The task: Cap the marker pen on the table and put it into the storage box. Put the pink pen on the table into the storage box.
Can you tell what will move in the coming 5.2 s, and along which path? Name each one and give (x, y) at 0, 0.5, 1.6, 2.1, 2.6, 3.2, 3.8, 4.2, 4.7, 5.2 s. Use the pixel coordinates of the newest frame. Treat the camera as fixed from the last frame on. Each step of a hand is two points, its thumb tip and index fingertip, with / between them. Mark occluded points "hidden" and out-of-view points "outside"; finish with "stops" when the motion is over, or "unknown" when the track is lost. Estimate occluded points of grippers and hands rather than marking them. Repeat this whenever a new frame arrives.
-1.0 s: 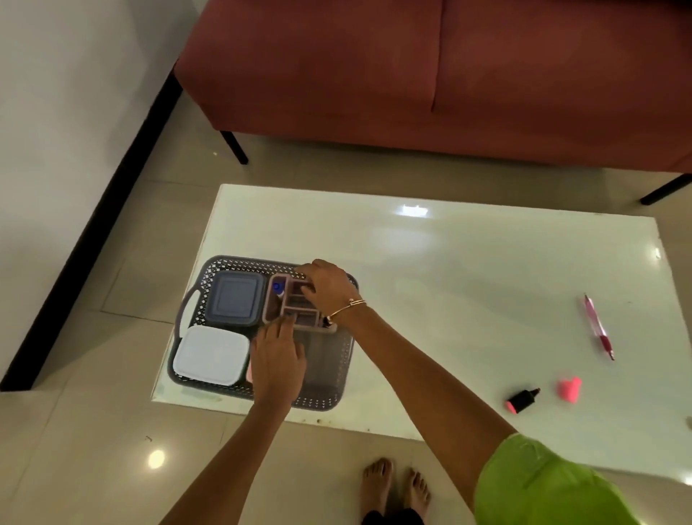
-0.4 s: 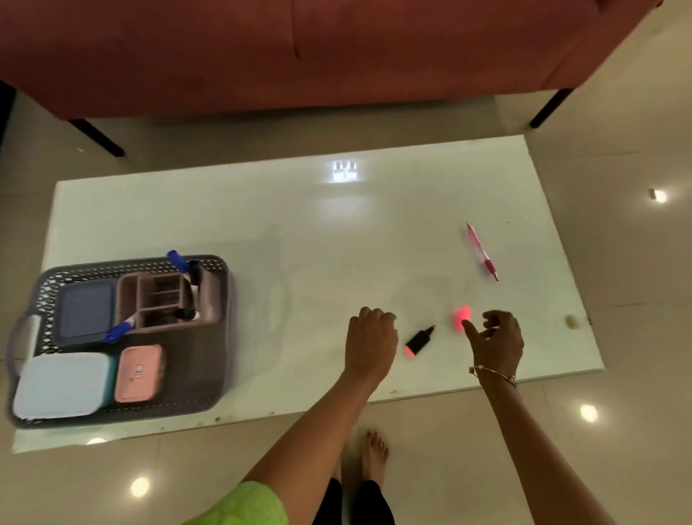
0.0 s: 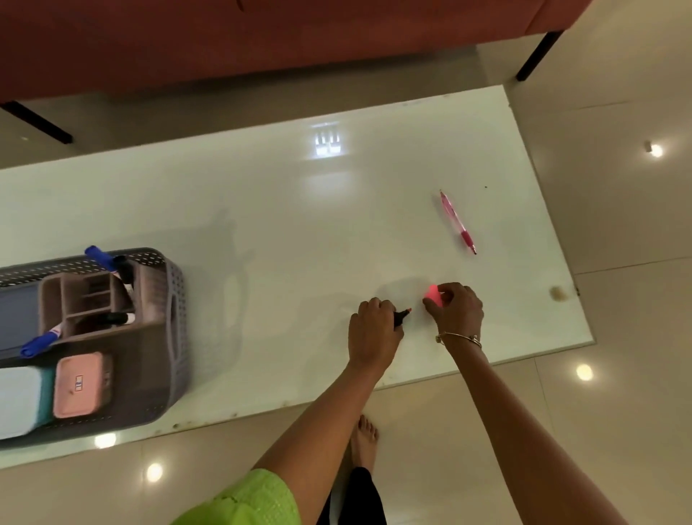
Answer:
black and pink highlighter marker: (399, 317) (370, 297) (130, 267) (90, 292) (59, 312) stops
pink marker cap: (434, 296) (396, 293) (158, 247) (101, 282) (59, 309) stops
pink pen: (457, 222) (457, 222) (457, 222) (457, 222) (457, 222) (453, 219) (292, 206) (28, 281) (51, 298) (55, 305)
left hand: (399, 320)/(391, 311) (380, 312)/(378, 290) (199, 316)/(182, 290) unknown
right hand: (426, 301)/(439, 290) (398, 301)/(394, 284) (129, 266)/(126, 249) (35, 293)/(36, 291) (209, 241)/(193, 226) (462, 240)/(468, 240) (298, 216)/(297, 200) (12, 270)/(4, 265) (28, 304)/(18, 292) (106, 297)/(130, 288)

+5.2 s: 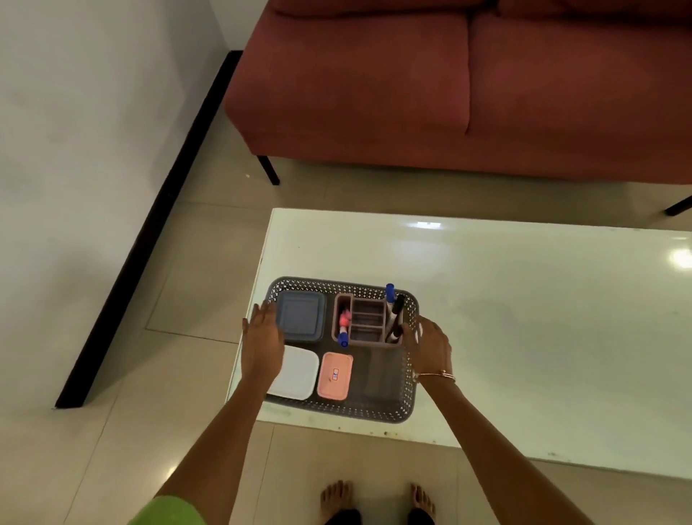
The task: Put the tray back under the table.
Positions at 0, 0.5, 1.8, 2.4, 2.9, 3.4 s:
gray perforated tray: (338, 347) (339, 348) outside (346, 412) (346, 408) (346, 403)
left hand: (275, 326)/(269, 300) (252, 334)/(256, 329) outside (282, 407)/(285, 408) unknown
right hand: (409, 324)/(413, 320) (418, 342)/(414, 344) outside (405, 417)/(402, 416) unknown

